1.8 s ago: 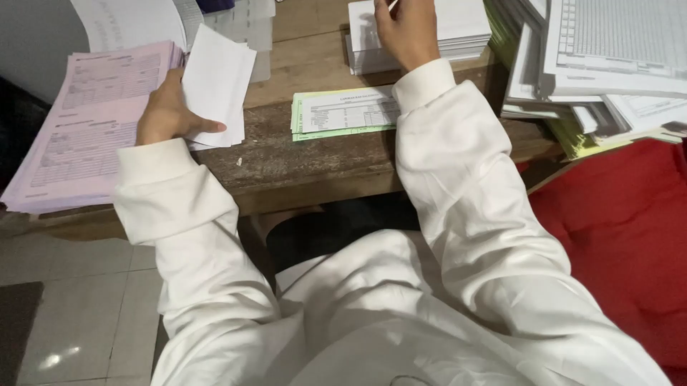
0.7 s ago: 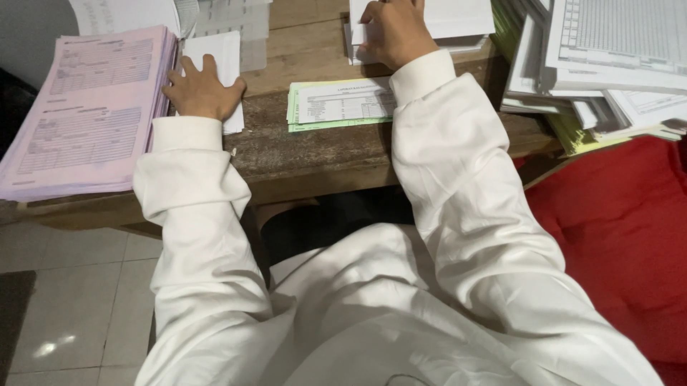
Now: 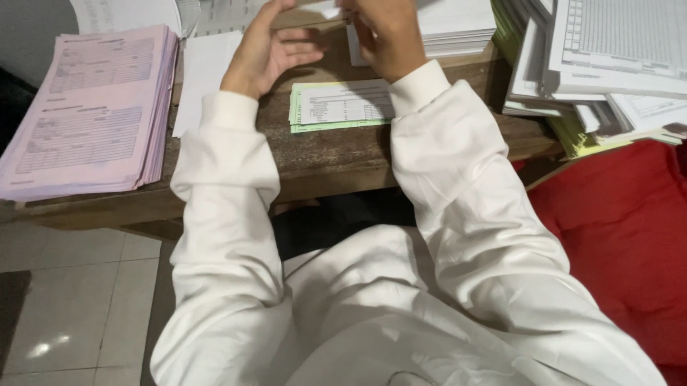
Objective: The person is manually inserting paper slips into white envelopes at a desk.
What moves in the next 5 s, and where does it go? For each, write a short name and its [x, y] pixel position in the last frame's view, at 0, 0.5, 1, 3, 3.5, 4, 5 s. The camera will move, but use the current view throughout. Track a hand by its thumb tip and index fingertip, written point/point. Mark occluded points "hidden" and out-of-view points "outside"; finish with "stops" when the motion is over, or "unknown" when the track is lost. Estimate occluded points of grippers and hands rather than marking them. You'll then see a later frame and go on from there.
white envelope: [335, 9] [303, 27] [313, 30] [261, 20] [276, 28] [296, 38] [178, 69]
yellow paper slip: hidden hidden hidden [365, 27] [343, 102] stops
left hand: outside/[301, 4] [273, 9]/outside [293, 1]/outside outside unknown
right hand: [357, 14]/[342, 10] [346, 19]/[329, 9] outside/[356, 2] [357, 13]/outside [361, 84]/[355, 80] [328, 14]/[337, 25] unknown

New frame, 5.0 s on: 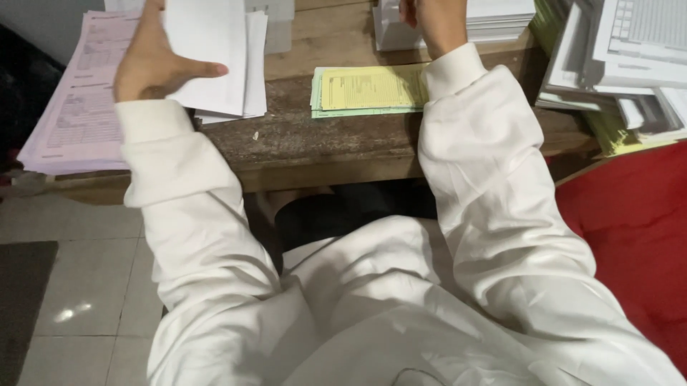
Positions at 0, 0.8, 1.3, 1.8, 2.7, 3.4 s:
white envelope: [206, 51] [234, 53] [234, 40] stops
white envelope: [483, 6] [483, 6] [468, 2] outside [336, 4] outside
left hand: [227, 73]/outside [280, 47]/[238, 12] [270, 53]/[223, 24] outside outside outside

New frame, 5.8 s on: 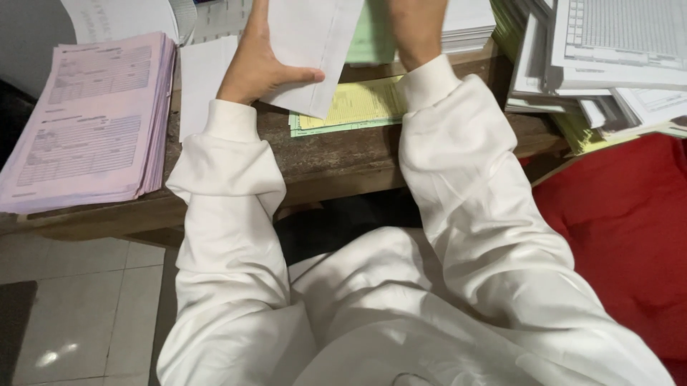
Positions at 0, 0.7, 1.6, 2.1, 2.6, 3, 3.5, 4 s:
white envelope: [309, 48] [298, 61] [207, 79] [212, 80] [213, 80] [209, 82] [210, 76] [211, 76]
green paper slip: hidden [409, 18] [353, 101] [348, 101] [355, 97] [354, 100] [360, 104] [361, 104]
left hand: [327, 76]/outside [288, 94]/[279, 9] [221, 108]/[176, 61] [251, 104]/[220, 67] [249, 128]/[226, 75] [250, 110]/[227, 91] [251, 97]/[209, 76] [247, 94]/[205, 72]

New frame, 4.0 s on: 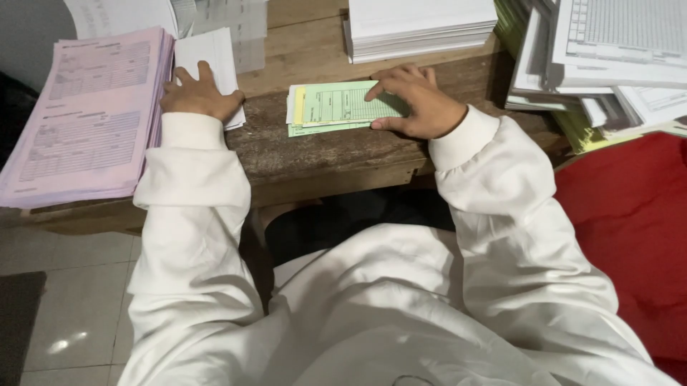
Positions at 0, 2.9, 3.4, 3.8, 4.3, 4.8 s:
white envelope: [207, 73] [196, 88] stops
white envelope: [421, 16] hidden hidden [353, 37] [357, 124] [356, 165]
left hand: [243, 91]/[201, 69] [314, 20]/[325, 21] unknown

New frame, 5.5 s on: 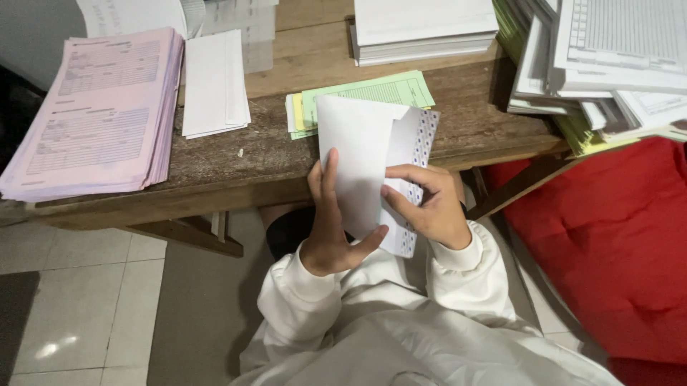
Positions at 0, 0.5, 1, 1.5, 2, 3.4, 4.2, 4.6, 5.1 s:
white envelope: [370, 172] [370, 171] [375, 165] [297, 144] [247, 148] [418, 112] [192, 84] [201, 77] [211, 77]
light blue paper slip: hidden hidden hidden [423, 120] [377, 98] [367, 96] stops
left hand: [389, 230]/[330, 152] [385, 230]/[331, 154] [380, 225]/[330, 152] [336, 191]/[256, 155] [297, 188]/[233, 171] [347, 202]/[333, 183] [223, 125]/[180, 103] [227, 121]/[196, 107] [233, 117]/[199, 105]
right hand: [379, 193]/[377, 174] [379, 181]/[374, 172] [384, 179]/[386, 172] [442, 138]/[441, 137] [380, 109]/[366, 95] [443, 140]/[438, 131] [410, 106]/[422, 90] [412, 107]/[417, 92] unknown

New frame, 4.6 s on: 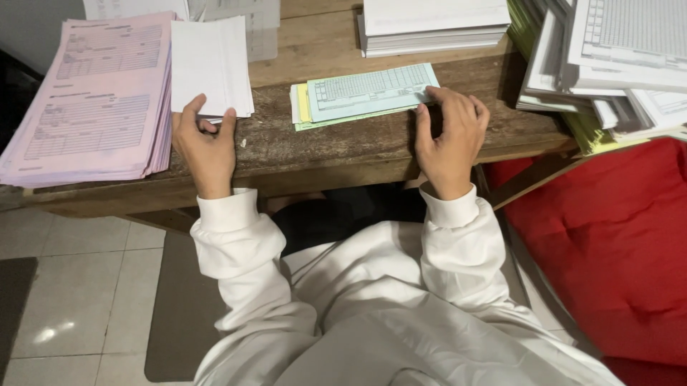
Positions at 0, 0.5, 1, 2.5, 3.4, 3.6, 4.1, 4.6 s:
white envelope: [206, 69] [219, 69] stops
white envelope: [435, 13] [435, 13] [435, 13] outside outside outside [391, 198] [351, 169]
left hand: [230, 114]/[199, 99] [238, 110]/[203, 97] [259, 106]/[204, 87] [258, 102]/[215, 86] [252, 99]/[217, 79] [242, 100]/[229, 87] [337, 188]/[329, 142] [352, 186]/[325, 172]

